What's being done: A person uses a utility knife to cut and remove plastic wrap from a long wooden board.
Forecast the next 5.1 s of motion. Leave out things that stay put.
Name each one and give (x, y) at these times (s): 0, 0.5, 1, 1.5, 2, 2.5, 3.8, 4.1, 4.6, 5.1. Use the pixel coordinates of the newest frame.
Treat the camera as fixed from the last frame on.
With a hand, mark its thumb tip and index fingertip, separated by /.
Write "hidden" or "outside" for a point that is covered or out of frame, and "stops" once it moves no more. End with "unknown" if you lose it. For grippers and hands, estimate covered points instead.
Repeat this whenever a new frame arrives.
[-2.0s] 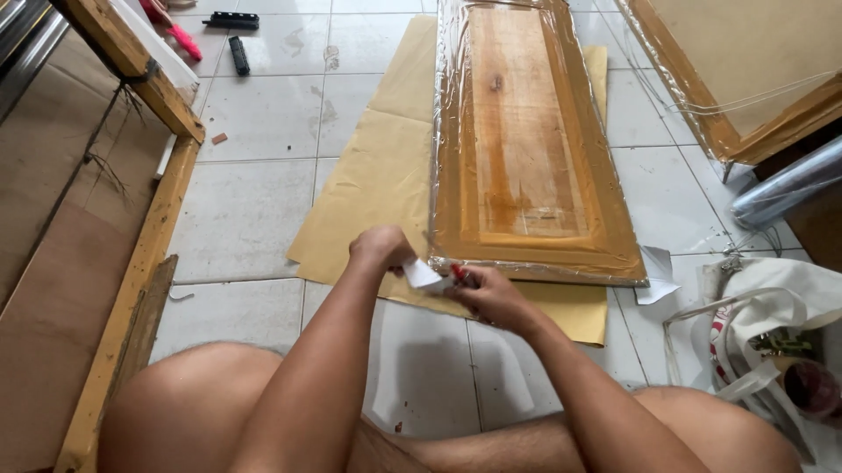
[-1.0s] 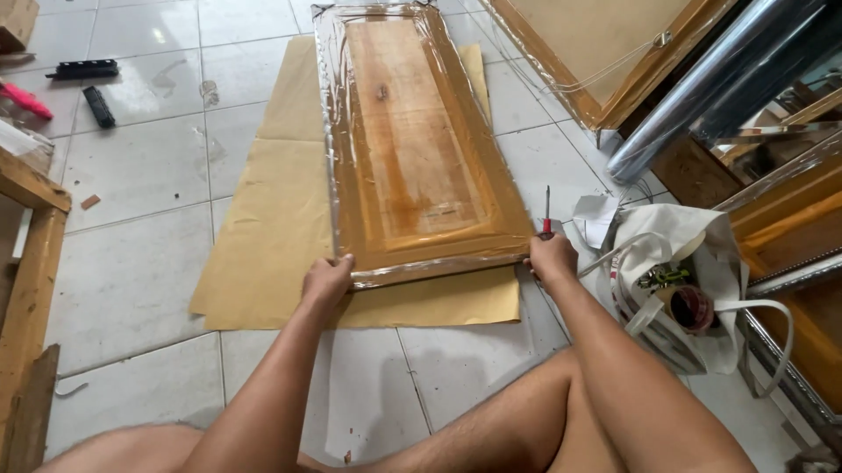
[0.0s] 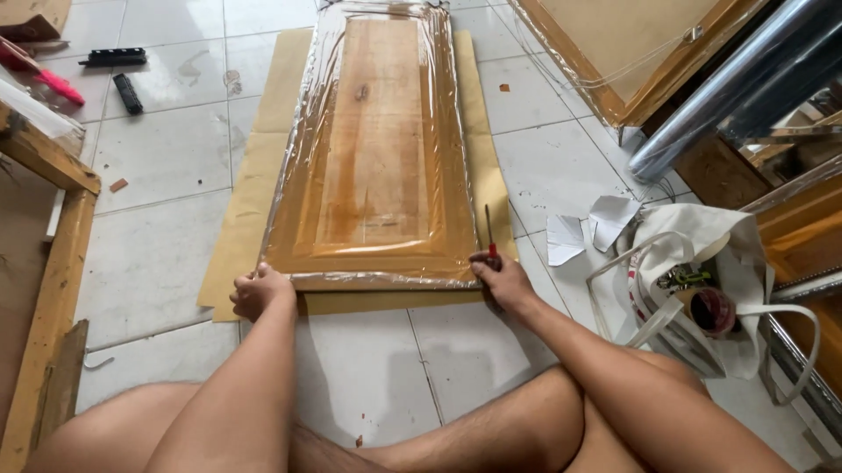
red-handled cutting tool: (493, 254) (526, 269) (519, 272) (513, 273) (512, 268) (514, 268) (511, 265) (512, 278) (517, 274) (519, 292)
left hand: (260, 268)/(257, 279) (445, 311)/(449, 270) (465, 323)/(455, 281) (473, 327)/(457, 278) (472, 326)/(458, 278) (474, 328)/(458, 278) (471, 331)/(457, 278) (470, 332)/(457, 276) (470, 338)/(457, 276) (466, 339)/(455, 279)
right hand: (469, 267)/(469, 258) (522, 286)/(528, 272) (520, 275)/(516, 270) (512, 271)/(514, 271) (516, 267)/(510, 266) (515, 268)/(511, 267) (505, 258)/(522, 292) (499, 255)/(505, 287) (511, 259)/(518, 286) (521, 289)/(528, 308)

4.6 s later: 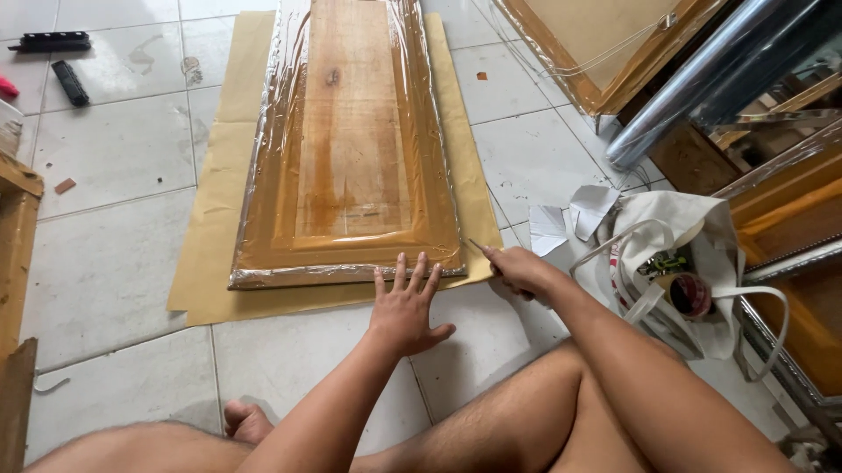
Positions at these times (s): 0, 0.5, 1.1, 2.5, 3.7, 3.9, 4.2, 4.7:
red-handled cutting tool: (497, 263) (499, 281) (494, 283) (489, 285) (493, 300) (491, 300) (495, 287) (483, 276)
right hand: (490, 248)/(498, 275) (501, 278)/(508, 296) (493, 279)/(507, 294) (491, 284)/(505, 296) (482, 277)/(490, 302) (482, 268)/(492, 301) (488, 268)/(502, 290) (485, 274)/(483, 278)

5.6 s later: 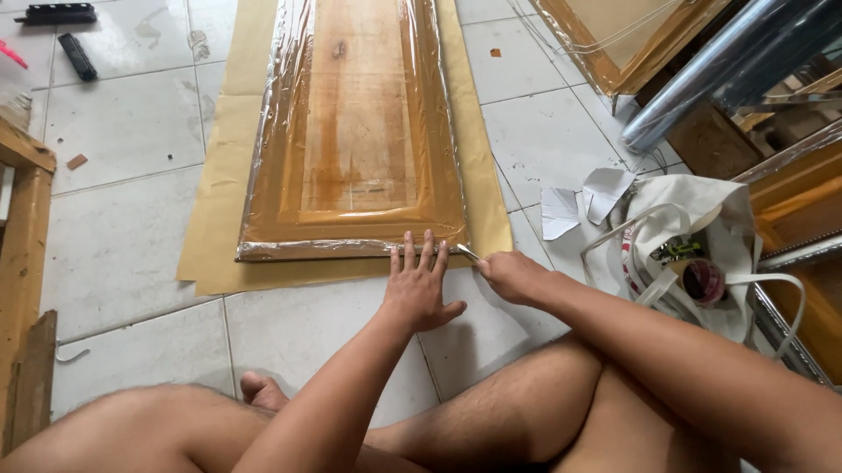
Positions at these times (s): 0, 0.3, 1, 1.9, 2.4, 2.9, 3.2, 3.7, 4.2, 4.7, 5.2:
long plastic-wrapped wooden board: (358, 95) (358, 95) (358, 95) (358, 95) (365, 94) (367, 94) (367, 94) (367, 94) (367, 94) (367, 94) (375, 94)
red-handled cutting tool: (484, 264) (484, 266) (479, 268) (488, 264) (494, 243) (488, 258) (484, 254) (472, 258) (469, 270) (481, 264) (479, 249)
left hand: (462, 304)/(442, 245) (461, 305)/(442, 245) (460, 304)/(444, 243) (441, 283)/(416, 232) (454, 299)/(438, 242) (450, 296)/(438, 241) (445, 294)/(430, 239) (449, 294)/(430, 237) (450, 297)/(429, 238) (433, 278)/(421, 231) (407, 258)/(376, 224)
right hand: (482, 260)/(491, 279) (482, 262)/(491, 280) (469, 246)/(481, 273) (473, 250)/(495, 280) (492, 253)/(493, 250) (489, 260)/(483, 258) (485, 257)/(480, 257) (477, 261)/(479, 269) (464, 274)/(471, 295) (471, 249)/(482, 274) (479, 256)/(478, 260)

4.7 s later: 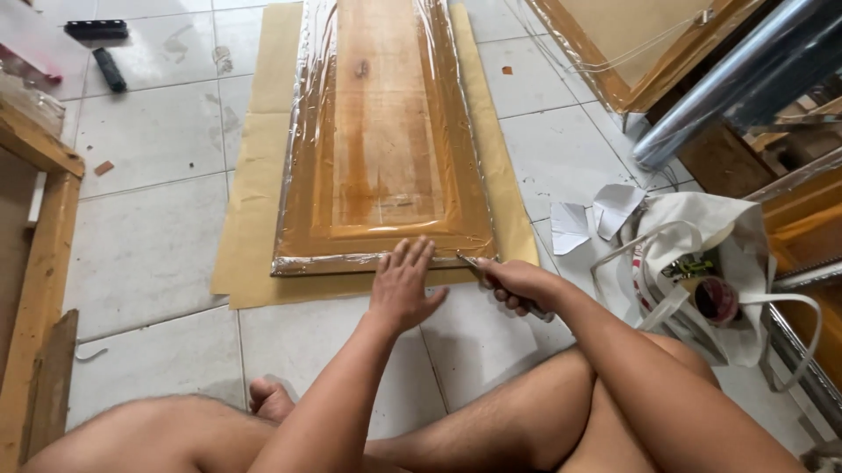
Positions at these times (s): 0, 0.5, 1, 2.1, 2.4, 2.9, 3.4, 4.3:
red-handled cutting tool: (491, 277) (489, 263) (486, 266) (471, 282) (469, 280) (445, 266) (435, 263) (438, 260)
left hand: (443, 290)/(432, 244) (417, 270)/(387, 236) (438, 287)/(433, 245) (449, 296)/(440, 253) (412, 305)/(417, 258) (404, 287)/(406, 249) stops
right hand: (481, 263)/(491, 287) (489, 270)/(489, 273) (488, 265)/(484, 264) (468, 272)/(460, 291) (471, 257)/(469, 274) (445, 275)/(445, 264) (445, 274)/(444, 276) (448, 273)/(443, 266)

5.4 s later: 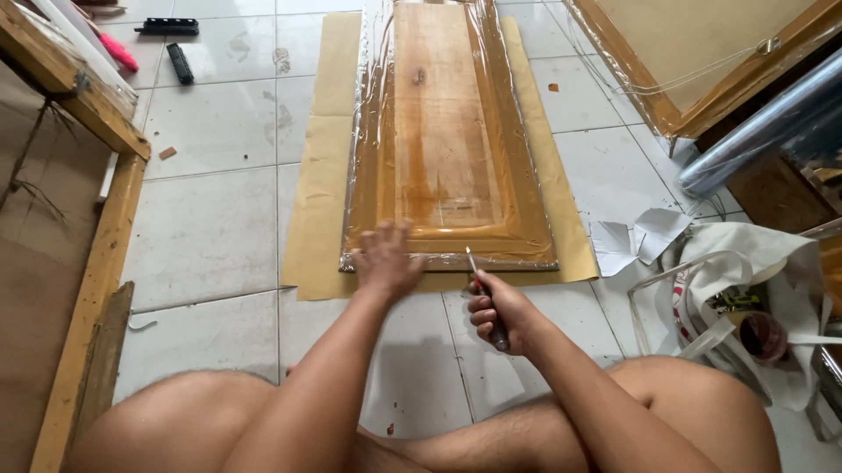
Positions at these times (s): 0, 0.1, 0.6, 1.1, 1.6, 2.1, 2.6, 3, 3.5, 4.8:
long plastic-wrapped wooden board: (439, 118) (439, 118) (447, 117) (448, 119) (448, 119) (448, 119) (457, 119) (456, 120) (454, 119) (459, 114)
red-handled cutting tool: (480, 286) (487, 282) (478, 279) (474, 276) (475, 283) (479, 288) (504, 262) (480, 279) (484, 266) (480, 266)
left hand: (424, 259)/(408, 220) (380, 245)/(353, 218) (393, 250)/(353, 250) (413, 256)/(354, 248) (418, 256)/(355, 249) (421, 256)/(357, 251) (426, 263)/(373, 248) (423, 263)/(374, 250) (423, 263)/(375, 251) (428, 264)/(381, 250)
right hand: (481, 270)/(478, 288) (488, 267)/(484, 283) (482, 290)/(483, 276) (487, 292)/(478, 279) (477, 293)/(474, 290) (478, 267)/(477, 288) (499, 260)/(499, 257) (479, 287)/(478, 276) (488, 271)/(484, 269) (479, 267)/(487, 284)

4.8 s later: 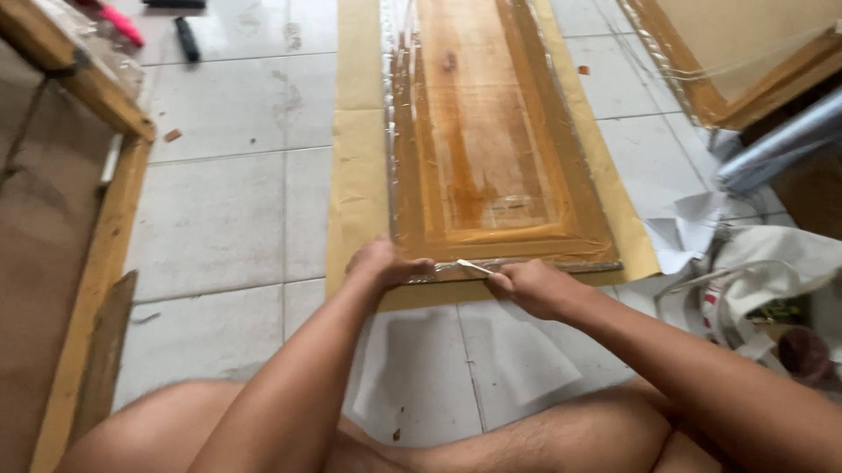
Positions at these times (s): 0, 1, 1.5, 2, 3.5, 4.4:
red-handled cutting tool: (495, 275) (499, 270) (501, 278) (489, 286) (493, 281) (467, 286)
left hand: (439, 269)/(389, 251) (434, 269)/(384, 252) (435, 271)/(384, 252) (436, 270)/(382, 253) (410, 272)/(392, 262) (408, 276)/(388, 256)
right hand: (493, 276)/(500, 294) (499, 272)/(514, 277) (501, 284)/(513, 288) (488, 284)/(509, 315) (482, 280)/(505, 315) (465, 294)/(466, 291)

